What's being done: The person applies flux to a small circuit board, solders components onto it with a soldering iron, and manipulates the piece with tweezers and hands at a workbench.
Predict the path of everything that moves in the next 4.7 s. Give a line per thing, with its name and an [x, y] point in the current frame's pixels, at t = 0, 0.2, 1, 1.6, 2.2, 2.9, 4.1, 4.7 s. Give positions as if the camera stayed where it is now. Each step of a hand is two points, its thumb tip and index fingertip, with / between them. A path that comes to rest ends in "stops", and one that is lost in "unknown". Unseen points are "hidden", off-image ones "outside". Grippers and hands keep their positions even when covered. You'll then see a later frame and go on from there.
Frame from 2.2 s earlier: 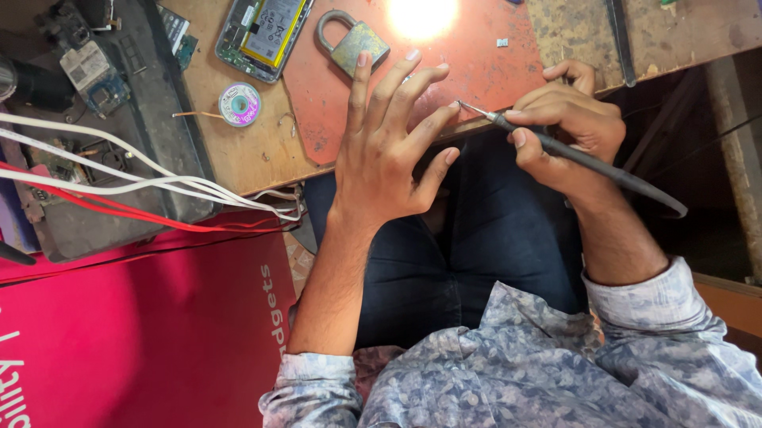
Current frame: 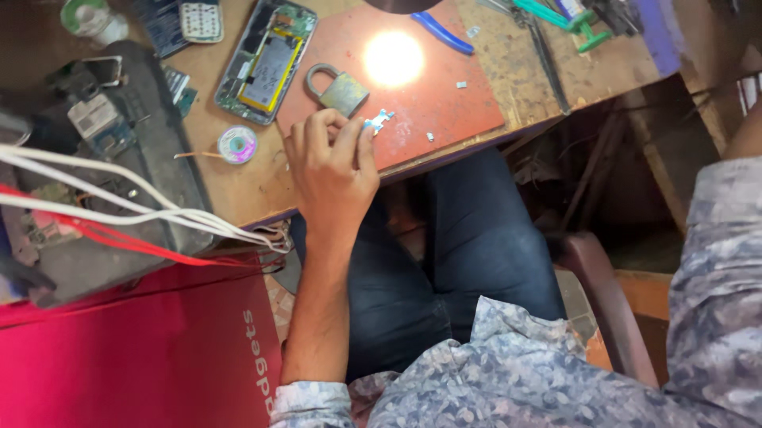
tiny silver connector: [430, 137] [430, 137] [429, 122] [429, 110] [422, 113] [414, 117] [386, 126] hidden

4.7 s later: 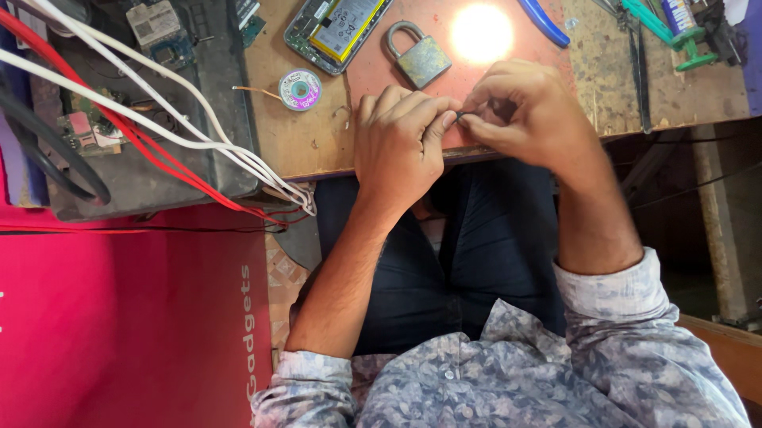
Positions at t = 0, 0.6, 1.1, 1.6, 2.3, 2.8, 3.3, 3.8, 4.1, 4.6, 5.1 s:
small blue circuit board: [458, 115] [462, 103] [477, 111] [479, 114] [467, 109] [460, 121] [460, 122] [455, 125] [463, 122] [461, 116] [456, 115]
flux syringe with green plunger: [681, 20] [681, 20] [681, 20] [681, 20] [681, 20] [681, 20] [681, 20] [664, 27] [702, 28] [697, 99] [604, 118]
left hand: [452, 112]/[453, 108] [447, 104]/[445, 97] [472, 128]/[471, 113] [472, 129]/[472, 116] [465, 120]/[466, 106] [452, 119]/[456, 100] [441, 117]/[447, 91] [449, 127]/[448, 109] [459, 140]/[460, 111] [464, 144]/[464, 117] [462, 137]/[464, 111]
right hand: [466, 123]/[470, 108] [484, 113]/[483, 95] [491, 109]/[489, 108] [488, 112]/[490, 113] [508, 108]/[491, 94] [591, 98]/[584, 64] [619, 138]/[601, 116] [686, 63]/[707, 44] [683, 55]/[702, 35] [727, 103]/[685, 66] [707, 151]/[588, 137]

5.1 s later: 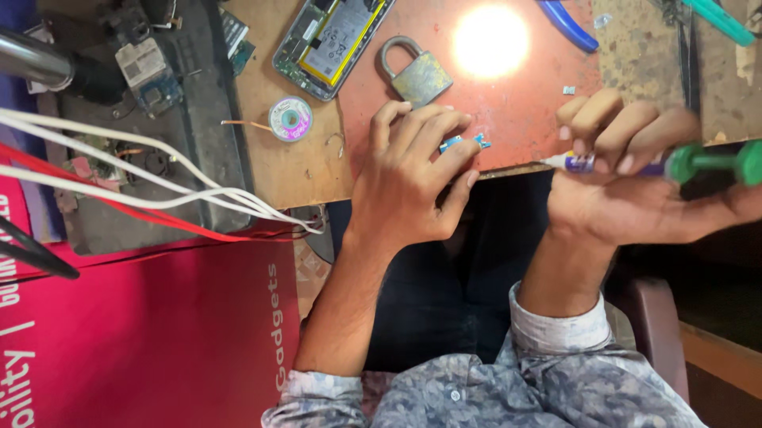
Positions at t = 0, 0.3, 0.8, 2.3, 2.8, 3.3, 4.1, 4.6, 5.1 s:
flux syringe with green plunger: [643, 164] [621, 169] [608, 158] [594, 162] [602, 161] [604, 167] [583, 196] [452, 230] [457, 227]
left hand: [471, 170]/[473, 142] [472, 168]/[471, 147] [472, 168]/[469, 145] [471, 162]/[469, 148] [468, 163]/[470, 148] [471, 163]/[471, 149] [463, 161]/[463, 145] [456, 158]/[449, 137] [461, 164]/[452, 138]
right hand: outside/[625, 171] outside/[617, 179] [746, 190]/[605, 162] [738, 193]/[603, 170] [746, 192]/[606, 171] [745, 203]/[609, 180] [720, 263]/[585, 213] [425, 317]/[453, 256] [450, 324]/[454, 253]

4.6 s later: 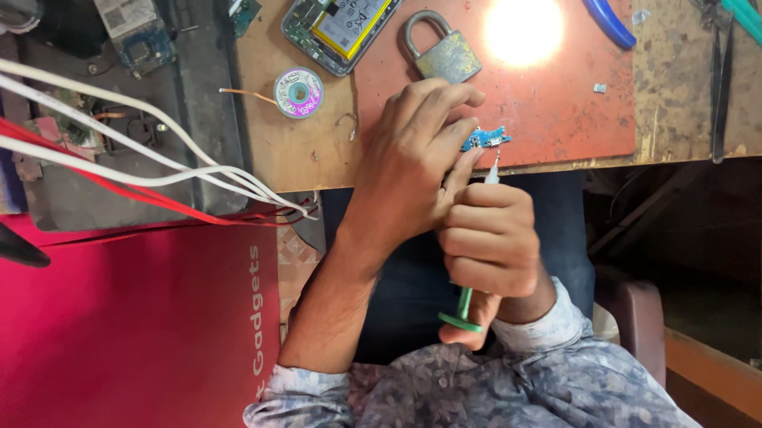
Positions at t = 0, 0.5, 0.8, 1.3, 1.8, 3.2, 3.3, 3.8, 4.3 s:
flux syringe with green plunger: [479, 238] [481, 235] [480, 232] [480, 227] [480, 227] [510, 239] [573, 253] [697, 37] [684, 26]
left hand: [476, 153]/[472, 129] [480, 160]/[475, 131] [481, 159]/[474, 132] [481, 159]/[474, 132] [481, 159]/[474, 132] [479, 157]/[478, 131] [482, 152]/[480, 126] [486, 163]/[483, 141] [485, 159]/[484, 134]
right hand: [439, 330]/[467, 261] [466, 338]/[467, 258] [461, 328]/[468, 255] [459, 322]/[469, 251] [459, 317]/[470, 251] [490, 333]/[485, 255] [567, 326]/[551, 244] [696, 98]/[709, 85] [728, 128]/[749, 126]

